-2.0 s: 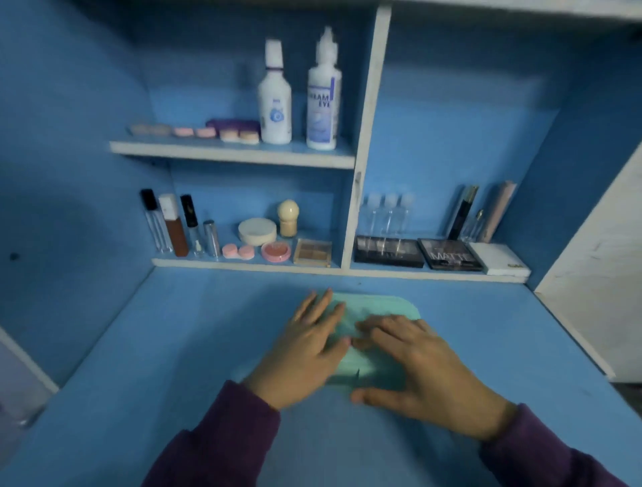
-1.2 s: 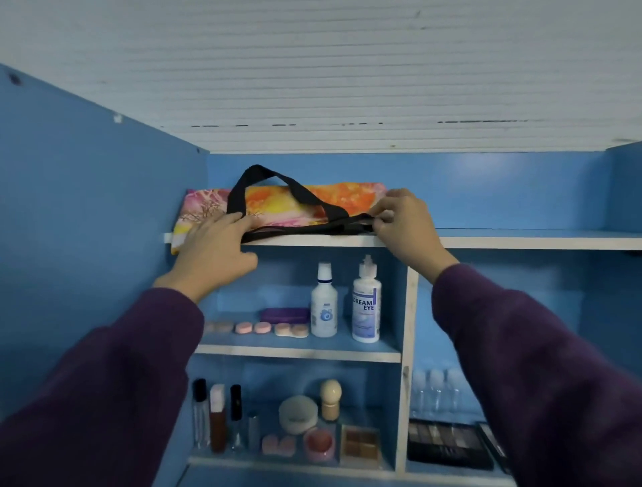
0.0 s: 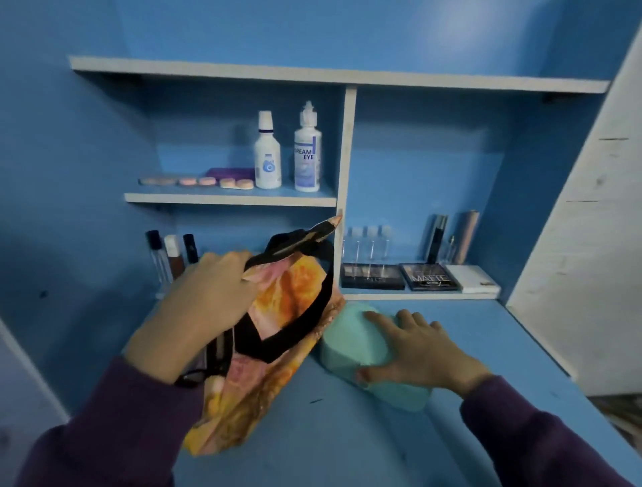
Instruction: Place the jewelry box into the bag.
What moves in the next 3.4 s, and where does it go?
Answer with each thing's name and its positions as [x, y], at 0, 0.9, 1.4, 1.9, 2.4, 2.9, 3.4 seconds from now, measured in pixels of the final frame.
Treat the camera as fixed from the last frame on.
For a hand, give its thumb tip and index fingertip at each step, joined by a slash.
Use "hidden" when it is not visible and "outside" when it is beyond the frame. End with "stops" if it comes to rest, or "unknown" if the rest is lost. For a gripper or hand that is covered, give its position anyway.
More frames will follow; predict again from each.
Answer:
mint green jewelry box: [371, 353] [477, 352] [477, 352] [477, 352] [477, 352] [473, 354] [475, 340]
colorful floral tote bag with black handles: [269, 331] [316, 366] [348, 353] [352, 358] [364, 345] [360, 347] [333, 331]
left hand: [244, 276]/[258, 278] [335, 277]/[313, 301] [373, 236]/[358, 242] [363, 240]/[349, 252] [356, 236]/[346, 240] [344, 242]/[336, 249] [297, 228]/[289, 240]
right hand: [361, 373]/[369, 307] [366, 323]/[350, 298] [331, 314]/[325, 322] [330, 397]/[356, 392] [469, 256]/[458, 261] [455, 332]/[480, 339] [478, 321]/[469, 325]

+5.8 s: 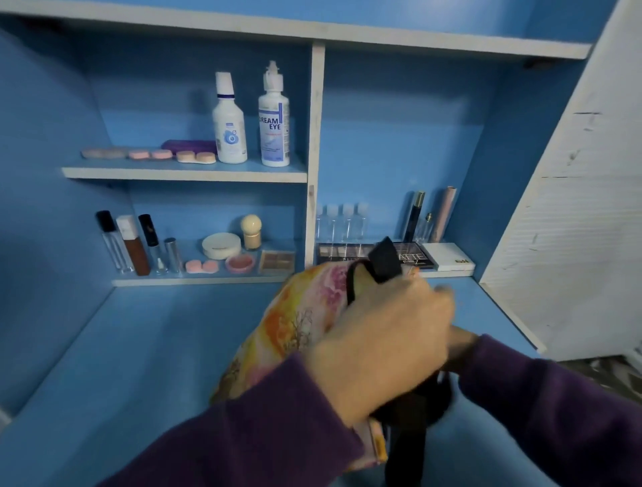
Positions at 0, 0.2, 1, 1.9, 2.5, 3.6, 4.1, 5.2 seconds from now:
colorful floral tote bag with black handles: hidden [315, 350] [331, 336] [305, 304] [315, 305] [342, 298] stops

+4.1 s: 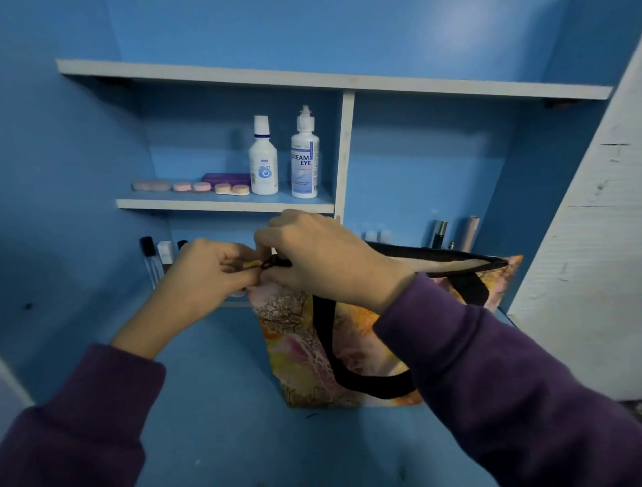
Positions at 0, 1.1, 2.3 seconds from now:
left hand: [269, 275]/[276, 263] [288, 272]/[290, 253] [275, 271]/[278, 254]
right hand: [259, 264]/[263, 252] [271, 240]/[305, 262] [379, 271]/[386, 261]

